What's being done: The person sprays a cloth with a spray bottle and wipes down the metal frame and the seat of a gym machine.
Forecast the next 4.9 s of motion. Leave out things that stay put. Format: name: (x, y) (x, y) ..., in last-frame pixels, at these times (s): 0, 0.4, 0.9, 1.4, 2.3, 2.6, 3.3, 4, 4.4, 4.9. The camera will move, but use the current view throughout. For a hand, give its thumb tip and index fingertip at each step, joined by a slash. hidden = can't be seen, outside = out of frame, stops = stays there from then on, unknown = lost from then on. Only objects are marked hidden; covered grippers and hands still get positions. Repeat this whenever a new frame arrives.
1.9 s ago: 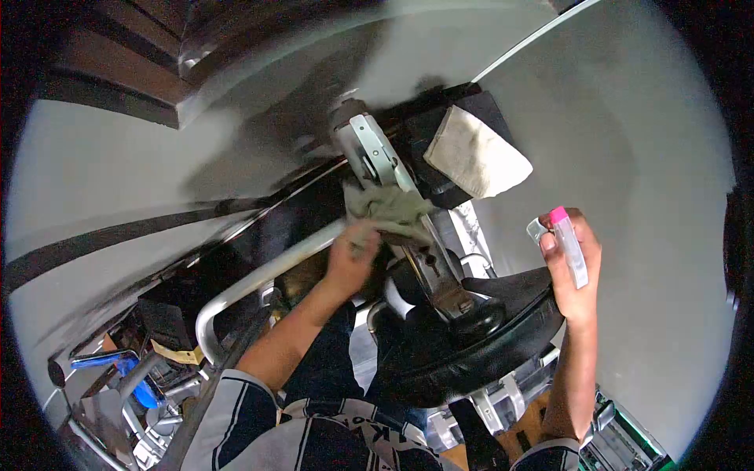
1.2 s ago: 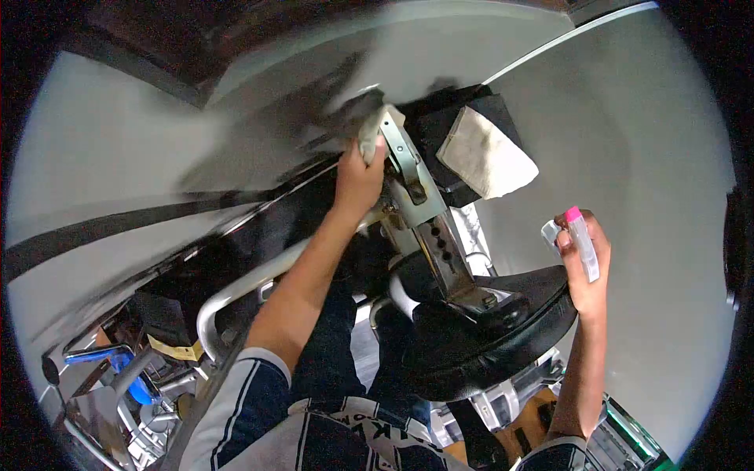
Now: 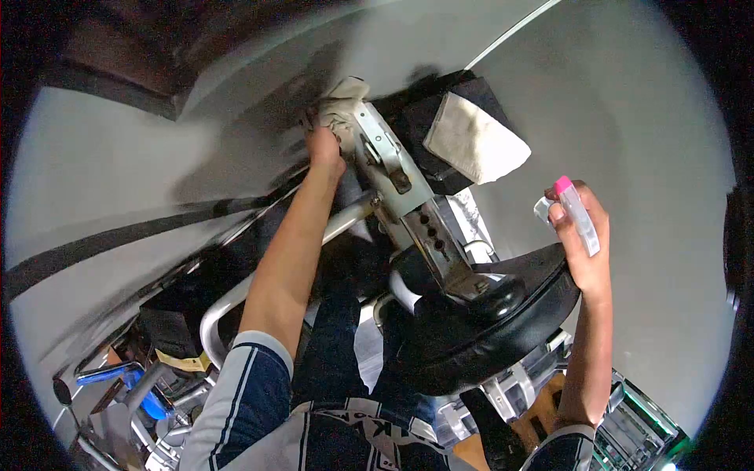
olive-grey cleaning cloth: (339, 111) (338, 182) (335, 260) (329, 302) (446, 415) (443, 436) (430, 456) (409, 458) (413, 462) (431, 461)
clear spray bottle with pink nozzle: (571, 215) (574, 217) (569, 213) (574, 220) (536, 415) (552, 434) (566, 443) (546, 453) (575, 412) (549, 410)
left hand: (322, 104)/(336, 101) (298, 167)/(328, 162) (294, 243)/(326, 237) (306, 299)/(317, 285) (444, 419)/(433, 401) (432, 444)/(437, 416) outside/(409, 456) outside/(395, 451) outside/(410, 447) outside/(432, 446)
right hand: (556, 206)/(556, 200) (558, 207)/(557, 200) (556, 203)/(554, 196) (564, 204)/(562, 205) (535, 410)/(529, 405) (545, 439)/(546, 428) (563, 452)/(560, 438) (541, 461)/(543, 448) (575, 411)/(572, 406) (547, 411)/(545, 406)

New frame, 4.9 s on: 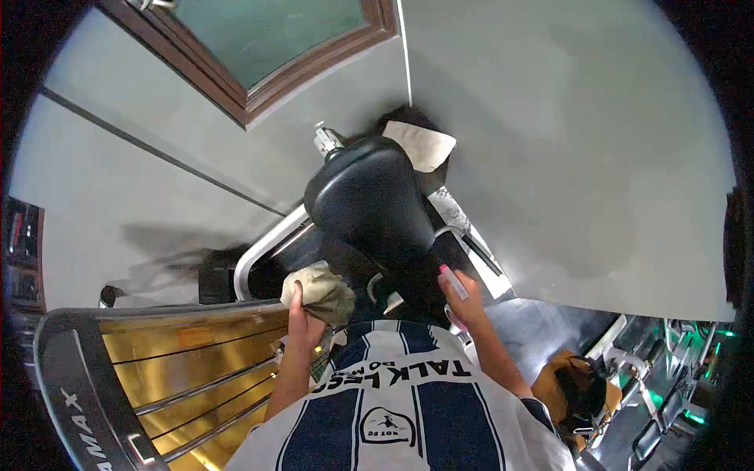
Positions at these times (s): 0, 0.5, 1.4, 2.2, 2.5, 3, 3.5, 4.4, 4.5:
olive-grey cleaning cloth: (319, 292) (326, 292) (313, 276) (344, 153) (386, 144) (358, 143) (312, 207) (329, 173) (329, 173)
clear spray bottle with pink nozzle: (454, 286) (452, 306) (450, 301) (424, 276) (431, 276) (445, 297) (429, 292) (414, 310) (409, 310)
left hand: (294, 279)/(318, 268) (301, 280)/(320, 271) (288, 268)/(309, 255) (362, 168)/(364, 140) (397, 150)/(396, 136) (359, 152)/(355, 143) (323, 231)/(320, 221) (336, 201)/(332, 179) (335, 202)/(333, 178)
right hand: (441, 276)/(450, 284) (441, 298)/(450, 301) (438, 294)/(445, 298) (411, 269)/(419, 272) (417, 269)/(426, 271) (431, 290)/(439, 292) (415, 291)/(421, 290) (401, 307)/(407, 307) (396, 307)/(402, 307)

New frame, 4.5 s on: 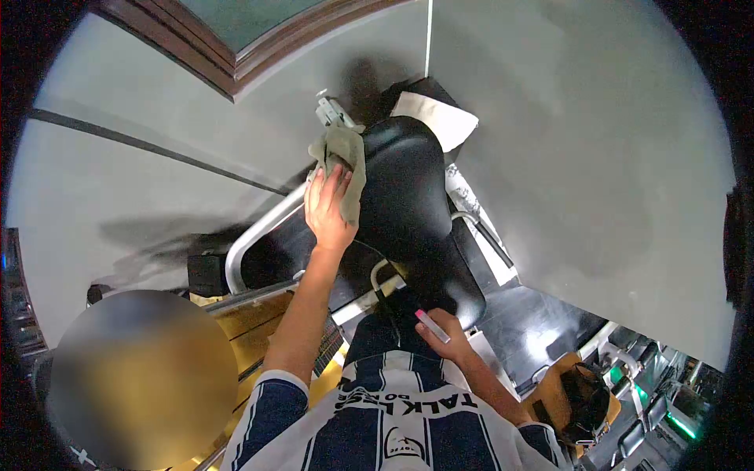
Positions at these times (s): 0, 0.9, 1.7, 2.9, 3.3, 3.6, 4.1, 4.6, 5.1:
olive-grey cleaning cloth: (342, 162) (346, 175) (377, 279) (395, 212) (395, 151) (410, 156) (427, 206) (364, 159) (410, 226)
clear spray bottle with pink nozzle: (432, 327) (425, 368) (472, 305) (471, 317) (470, 313) (463, 313) (469, 317) (477, 320) (461, 314)
left hand: (349, 200)/(347, 170) (369, 212)/(364, 190) (337, 266)/(351, 251) (351, 202)/(360, 182) (419, 167)/(433, 136) (438, 172)/(444, 153) (438, 227)/(446, 210) (374, 177)/(379, 147) (405, 244)/(415, 231)
right hand: (419, 325)/(424, 322) (416, 363)/(421, 359) (464, 298)/(464, 297) (462, 311)/(463, 310) (462, 308)/(462, 310) (455, 308)/(456, 308) (460, 311)/(461, 312) (470, 312)/(471, 312) (453, 307)/(452, 308)

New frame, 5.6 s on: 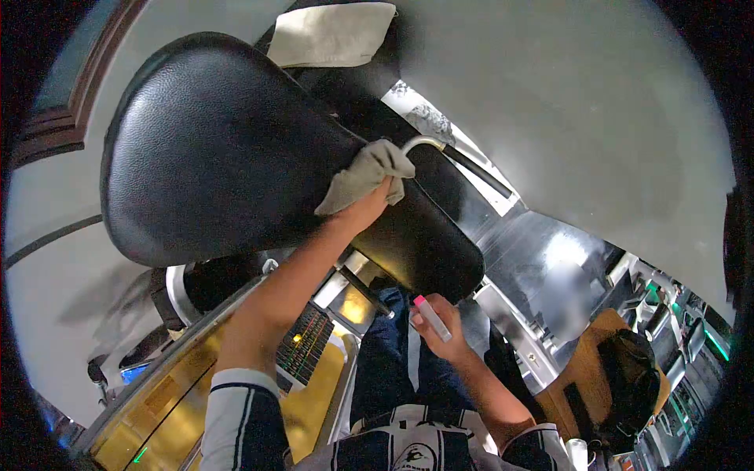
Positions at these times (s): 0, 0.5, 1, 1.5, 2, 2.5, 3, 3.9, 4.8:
olive-grey cleaning cloth: (369, 174) (391, 201) (325, 269) (254, 234) (377, 217) (365, 229) (351, 240) (282, 50) (282, 264)
clear spray bottle with pink nozzle: (430, 319) (462, 314) (438, 318) (425, 320) (454, 317) (451, 323) (448, 333) (434, 328) (459, 327)
left hand: (382, 191)/(382, 170) (403, 227)/(400, 219) (267, 262)/(293, 243) (306, 216)/(289, 188) (395, 216)/(395, 195) (382, 245)/(386, 227) (309, 231)/(322, 215) (343, 105)/(329, 98) (303, 249)/(300, 245)
right hand: (413, 312)/(417, 309) (448, 307)/(451, 300) (425, 311)/(426, 305) (410, 316)/(415, 310) (442, 311)/(445, 306) (437, 321)/(439, 310) (437, 328)/(437, 321) (417, 322)/(420, 320) (451, 316)/(446, 313)

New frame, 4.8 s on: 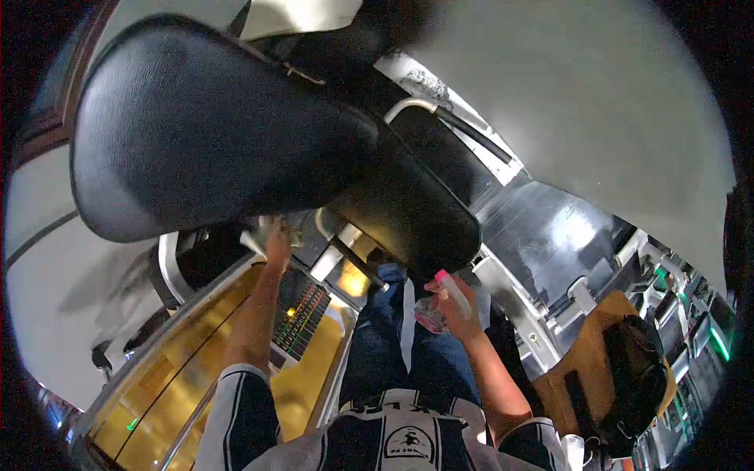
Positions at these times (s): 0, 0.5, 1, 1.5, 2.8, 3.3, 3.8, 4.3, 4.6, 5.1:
olive-grey cleaning cloth: (269, 235) (331, 272) (326, 282) (336, 281) (388, 142) (383, 170) (382, 172) (446, 218) (444, 229) (436, 218)
clear spray bottle with pink nozzle: (445, 301) (424, 334) (447, 353) (388, 300) (425, 295) (436, 304) (450, 308) (461, 320) (459, 328) (457, 322)
left hand: (289, 219)/(288, 215) (311, 286)/(320, 284) (297, 275)/(309, 271) (325, 280)/(325, 275) (398, 144)/(384, 128) (393, 181)/(385, 162) (413, 150)/(391, 140) (479, 255)/(488, 233) (430, 256)/(450, 241) (456, 260)/(471, 238)
right hand: (436, 288)/(432, 285) (415, 320)/(415, 321) (447, 337)/(445, 342) (375, 293)/(383, 291) (410, 289)/(416, 283) (420, 299)/(427, 291) (436, 304)/(443, 298) (446, 315)/(452, 306) (447, 324)/(451, 315) (442, 317)/(447, 309)

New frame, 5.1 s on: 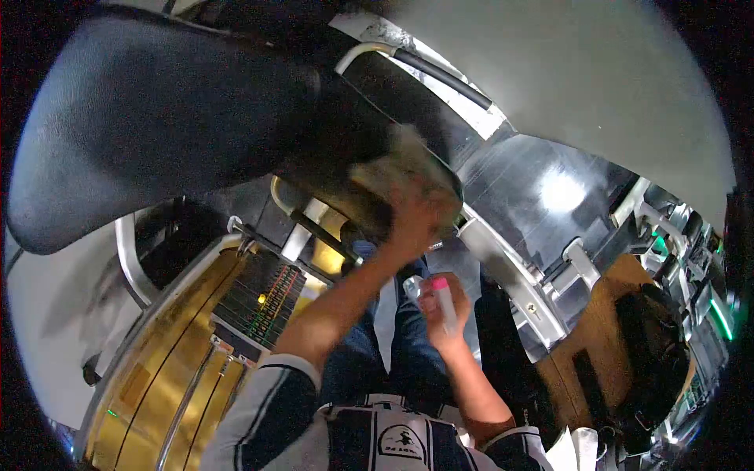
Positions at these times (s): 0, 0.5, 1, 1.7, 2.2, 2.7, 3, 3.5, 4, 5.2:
olive-grey cleaning cloth: (404, 174) (295, 174) (397, 209) (433, 193) (346, 219) (352, 232) (414, 257) (328, 189) (441, 152) (393, 263)
clear spray bottle with pink nozzle: (438, 303) (410, 315) (420, 319) (415, 323) (408, 322) (403, 320) (401, 321) (428, 313) (472, 303) (455, 319)
left hand: (434, 223)/(449, 196) (314, 183)/(311, 163) (424, 251)/(438, 228) (440, 227)/(450, 207) (353, 245)/(358, 225) (363, 223)/(373, 218) (382, 243)/(392, 227) (364, 174)/(341, 156) (454, 169)/(455, 158) (386, 229)/(403, 240)
right hand: (418, 297)/(424, 286) (393, 311)/(398, 300) (405, 313)/(408, 305) (403, 316)/(404, 309) (397, 313)/(399, 307) (390, 311)/(393, 304) (384, 313)/(394, 306) (417, 309)/(418, 300) (460, 296)/(464, 286) (450, 304)/(457, 303)

